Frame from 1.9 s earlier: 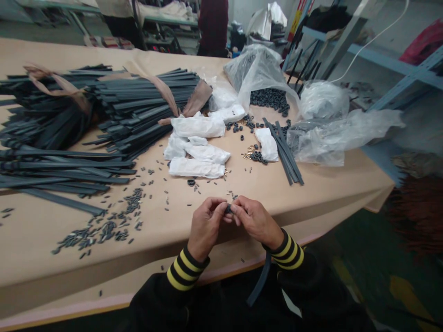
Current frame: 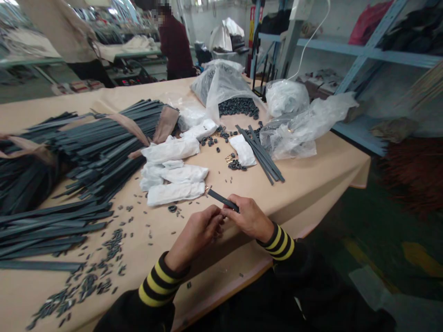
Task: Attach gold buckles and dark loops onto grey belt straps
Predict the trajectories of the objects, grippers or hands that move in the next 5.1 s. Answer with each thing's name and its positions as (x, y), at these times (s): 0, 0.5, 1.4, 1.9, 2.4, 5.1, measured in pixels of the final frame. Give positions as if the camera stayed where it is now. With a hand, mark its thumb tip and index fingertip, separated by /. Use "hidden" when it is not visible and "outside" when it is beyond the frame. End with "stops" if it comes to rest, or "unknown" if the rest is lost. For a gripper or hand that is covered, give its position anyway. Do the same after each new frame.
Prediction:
grey belt strap: (226, 202) (223, 204) (215, 232) (221, 225) (217, 225) (231, 270)
gold buckle: hidden (210, 222) (223, 233) (225, 232) (224, 233) (221, 255)
left hand: (224, 218)/(225, 221) (211, 220)/(212, 218) (227, 228)/(222, 236) (224, 231)/(229, 231) (224, 230)/(227, 234) (220, 270)/(224, 253)
right hand: (223, 211)/(225, 213) (226, 212)/(225, 219) (226, 236)/(225, 235) (228, 233)/(228, 234) (227, 234)/(227, 234) (225, 260)/(237, 262)

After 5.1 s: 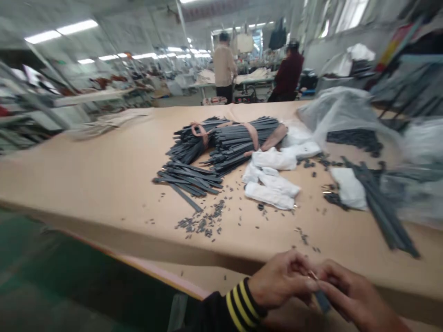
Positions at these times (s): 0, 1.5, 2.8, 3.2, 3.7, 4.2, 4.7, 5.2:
grey belt strap: (323, 300) (343, 246) (354, 239) (351, 239) (333, 254) (326, 254) (322, 256) (320, 258)
gold buckle: (312, 276) (289, 220) hidden (290, 235) (303, 238) hidden hidden hidden
dark belt loop: hidden hidden (303, 237) (297, 236) (313, 245) (316, 250) (315, 253) (313, 254)
left hand: (324, 291)/(315, 277) (300, 223)/(296, 233) (302, 234)/(304, 245) (305, 241)/(304, 243) (312, 243)/(310, 247) (313, 245)/(310, 258) (313, 245)/(310, 253) (309, 247)/(305, 252)
right hand: (314, 284)/(324, 298) (332, 197)/(330, 199) (306, 241)/(305, 238) (305, 238)/(295, 234) (321, 255)/(330, 266) (324, 257)/(330, 274) (322, 259)/(322, 273) (317, 256)/(318, 274)

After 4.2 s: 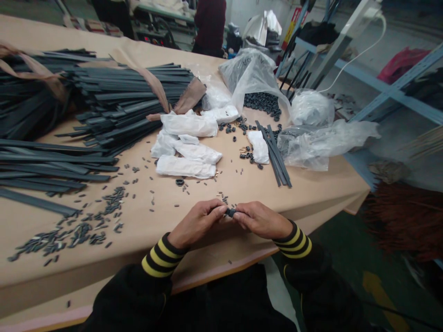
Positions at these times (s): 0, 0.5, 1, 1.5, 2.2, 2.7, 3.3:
grey belt strap: (237, 212) (234, 215) (233, 217) (230, 220) (253, 250) (235, 216) (229, 217)
left hand: (226, 209)/(224, 221) (227, 208)/(226, 216) (225, 211)/(222, 217) (222, 213)/(220, 216) (223, 207)/(219, 211) (224, 213)/(222, 218) (224, 217)/(221, 221)
right hand: (236, 215)/(240, 227) (234, 217)/(234, 229) (229, 217)/(232, 230) (226, 219)/(232, 229) (223, 212)/(230, 221) (232, 221)/(236, 228) (225, 221)/(231, 229)

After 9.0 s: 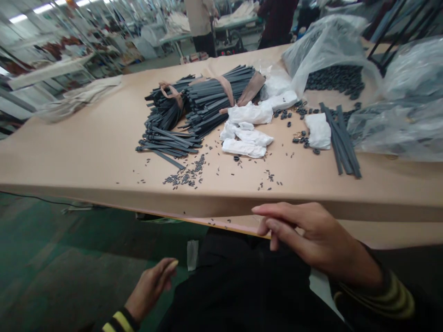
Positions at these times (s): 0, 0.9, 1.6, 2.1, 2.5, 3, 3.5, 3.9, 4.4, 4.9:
small tan peanut-like pieces: hidden (295, 227) (311, 233) (316, 232) (319, 231) (312, 235) (309, 242) (313, 246) (318, 244) (320, 250)
right hand: (269, 225)/(250, 212) (299, 228)/(296, 230) (319, 232)/(314, 235) (322, 232)/(313, 235) (323, 232)/(313, 232) (318, 241)/(311, 233) (309, 248)/(306, 239) (307, 255)/(309, 240) (318, 250)/(312, 242) (316, 253)/(314, 244)

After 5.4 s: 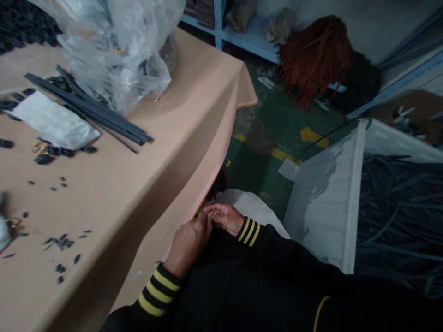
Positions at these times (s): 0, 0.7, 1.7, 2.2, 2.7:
small tan peanut-like pieces: (213, 213) (207, 212) (242, 196) hidden hidden
left hand: (209, 221)/(206, 221) (203, 216)/(207, 219) (200, 212)/(199, 217) unknown
right hand: (207, 219)/(205, 212) (212, 208)/(206, 209) (238, 170)/(222, 165) unknown

